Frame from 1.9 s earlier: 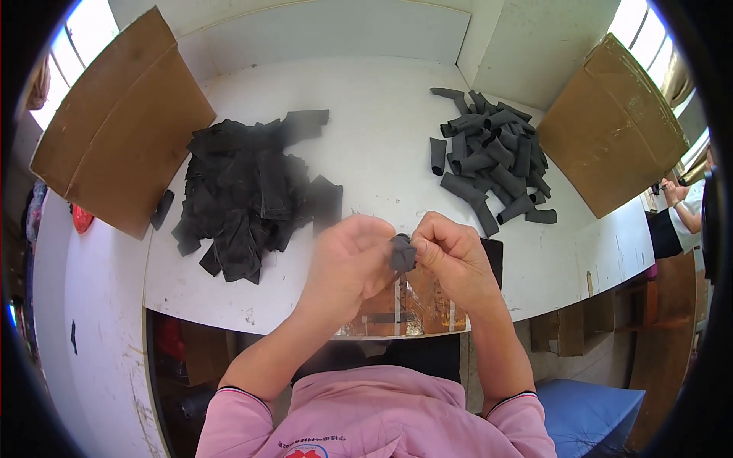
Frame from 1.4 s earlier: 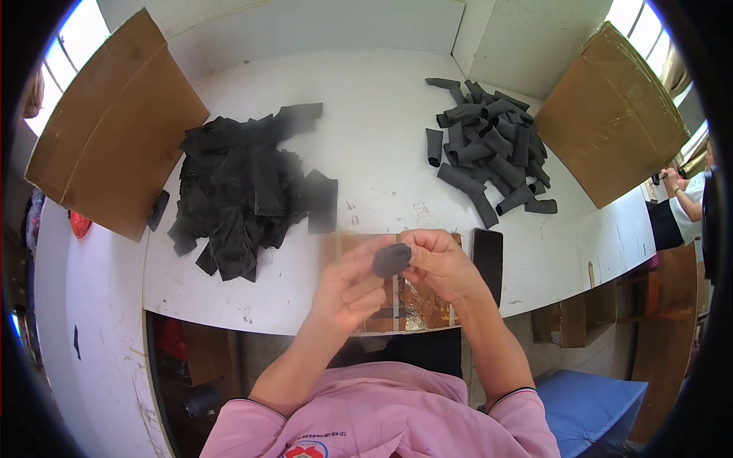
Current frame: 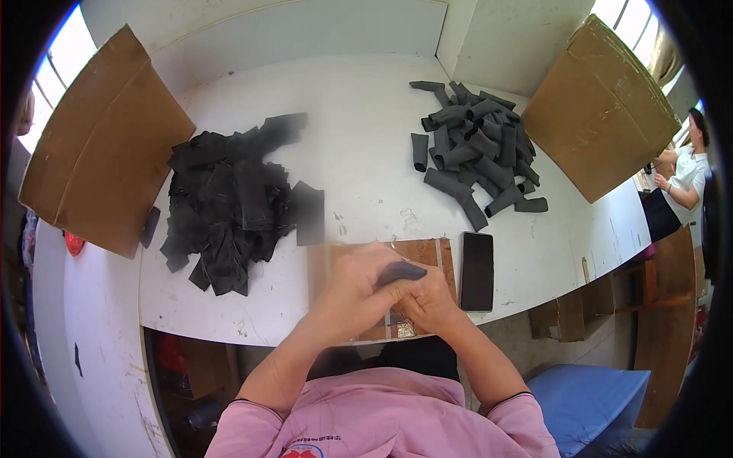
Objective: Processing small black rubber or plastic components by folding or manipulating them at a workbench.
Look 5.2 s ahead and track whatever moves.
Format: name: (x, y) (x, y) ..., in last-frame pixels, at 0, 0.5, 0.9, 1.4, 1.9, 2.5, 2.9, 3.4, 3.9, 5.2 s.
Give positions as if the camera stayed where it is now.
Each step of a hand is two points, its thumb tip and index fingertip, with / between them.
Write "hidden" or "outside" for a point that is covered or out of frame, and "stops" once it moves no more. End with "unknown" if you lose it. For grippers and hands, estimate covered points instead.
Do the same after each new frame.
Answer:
dark grey fabric sleeve: (400, 273) (385, 274) (376, 275) hidden hidden hidden hidden hidden hidden hidden
dark grey fabric sleeve: (310, 216) (310, 216) (310, 216) (313, 212) (328, 212) (367, 318) (372, 326) (360, 336) (342, 319) (382, 322)
left hand: (409, 283)/(406, 279) (354, 270)/(367, 259) (352, 271)/(360, 264) (309, 225)/(302, 220) (311, 232)/(298, 220) (343, 333)/(333, 308) (352, 329)/(345, 318) (354, 335)/(356, 334) (358, 335)/(353, 332) (381, 316)/(382, 304)
right hand: (391, 290)/(391, 284) (393, 287)/(402, 283) (375, 291)/(395, 289) (454, 221)/(436, 224) (362, 313)/(360, 321) (352, 327)/(356, 321) (366, 325)/(371, 321) (371, 332)/(373, 323) (366, 336)/(369, 324) (398, 314)/(405, 312)

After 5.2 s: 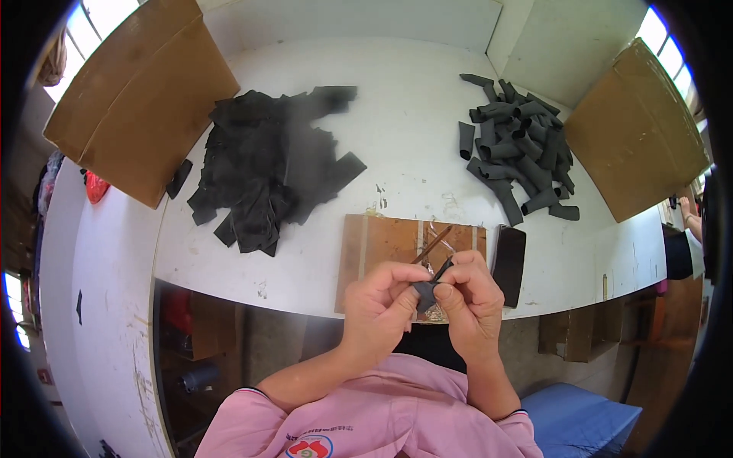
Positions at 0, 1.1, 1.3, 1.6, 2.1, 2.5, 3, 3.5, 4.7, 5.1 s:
dark grey fabric sleeve: (426, 291) (419, 241) (425, 245) (408, 228) (410, 244) (424, 241) (407, 235) (412, 235) (415, 239) (420, 241)
left hand: (422, 288)/(426, 274) (400, 227)/(415, 207) (406, 238)/(416, 223) (387, 219)/(407, 202) (416, 235)/(418, 225) (415, 233)/(413, 233) (402, 233)/(406, 223) (446, 244)/(433, 241) (441, 245)/(430, 239) (441, 243)/(435, 235)
right hand: (440, 287)/(447, 287) (439, 225)/(437, 241) (435, 236)/(431, 252) (435, 228)/(433, 245) (427, 244)/(424, 254) (421, 265)/(441, 243) (406, 257)/(420, 261) (407, 259)/(415, 249) stops

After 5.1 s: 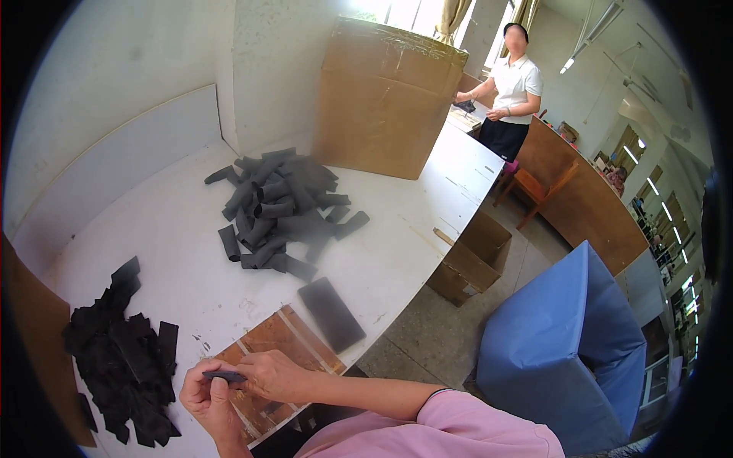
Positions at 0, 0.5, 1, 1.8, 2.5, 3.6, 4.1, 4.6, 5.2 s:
dark grey fabric sleeve: (225, 376) (225, 382) (257, 371) (237, 371) (260, 341) (274, 227) stops
left hand: (225, 376)/(222, 370) (218, 381)/(219, 372) (235, 375)/(232, 366) (194, 378)/(195, 367) (221, 372)/(225, 368) (190, 382)/(193, 383) stops
right hand: (240, 387)/(242, 376) (239, 389)/(242, 379) (247, 382)/(243, 375) (241, 384)/(255, 378) (236, 371)/(244, 368) (251, 331)/(260, 331) (250, 331)/(259, 331) unknown

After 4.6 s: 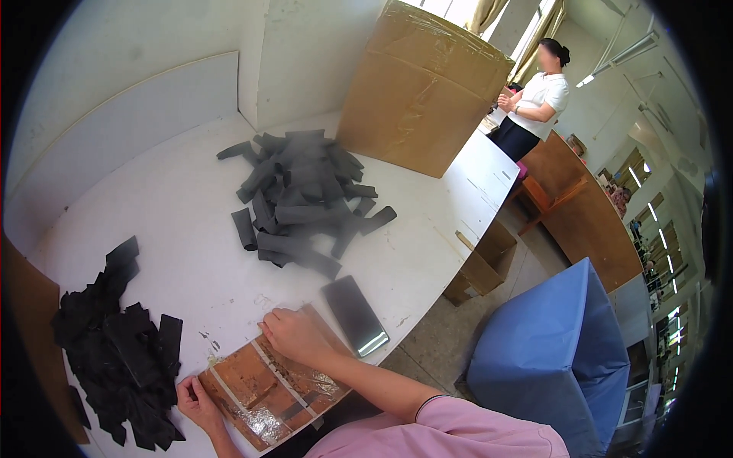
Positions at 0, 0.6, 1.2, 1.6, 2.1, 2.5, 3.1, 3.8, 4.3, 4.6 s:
flat black fabric piece: (121, 253) (121, 253) (121, 253) (121, 253) (121, 255) (135, 248) (197, 311) (192, 371) (197, 366) (205, 376)
left hand: (193, 379)/(195, 381) (192, 380)/(195, 382) (194, 385)/(196, 386) (169, 342)/(165, 338) (142, 260)/(116, 243) (137, 257)/(134, 250) (190, 324)/(190, 306) (203, 383)/(196, 378) (202, 381)/(190, 368) (194, 390)/(189, 386)

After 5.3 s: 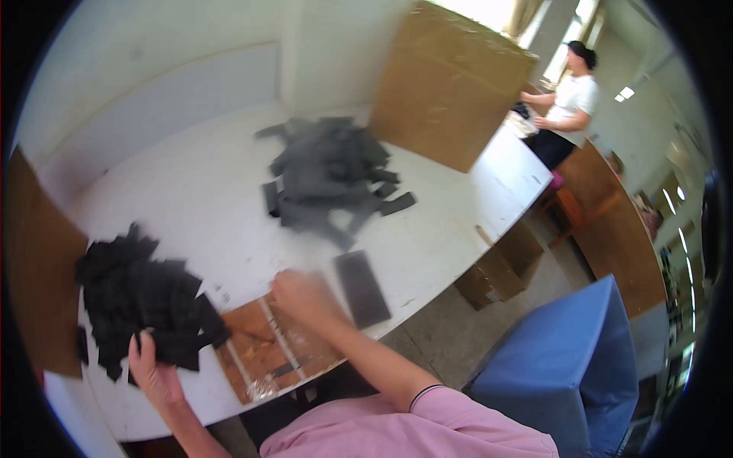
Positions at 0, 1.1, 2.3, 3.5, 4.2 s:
dark grey fabric sleeve: (174, 347) (280, 363) (299, 346) (283, 342) (277, 360)
left hand: (144, 331)/(146, 322) (237, 355)/(246, 349) (288, 357)/(289, 356) (274, 366)/(271, 365) (270, 367)/(266, 358)
right hand: (280, 284)/(288, 287) (288, 375)/(282, 359) (323, 351)/(314, 345) (288, 368)/(286, 361) (282, 367)/(285, 374)

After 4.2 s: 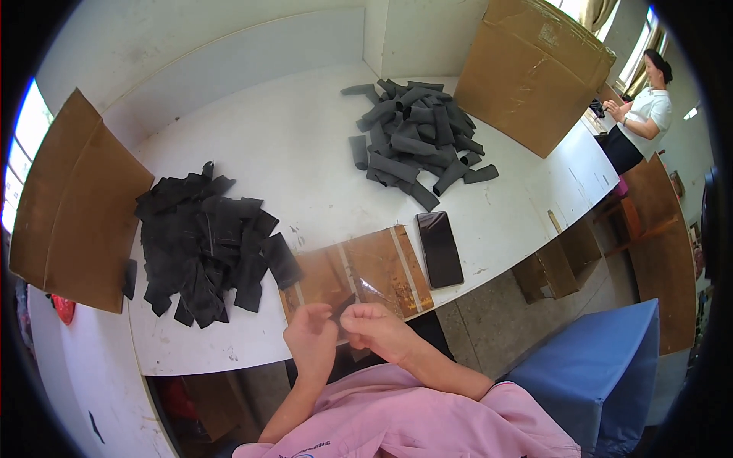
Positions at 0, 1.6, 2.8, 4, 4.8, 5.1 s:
dark grey fabric sleeve: (340, 315) (326, 255) (342, 265) (345, 252) (338, 269) (338, 266)
left hand: (331, 322)/(328, 312) (300, 274)/(319, 239) (327, 266)/(322, 244) (354, 268)/(351, 268) (323, 264)/(342, 252) (339, 265)/(343, 255)
right hand: (345, 322)/(346, 329) (340, 247)/(344, 263) (347, 248)/(347, 257) (341, 279)/(343, 275) (339, 283)/(344, 273) (338, 286)/(340, 273)

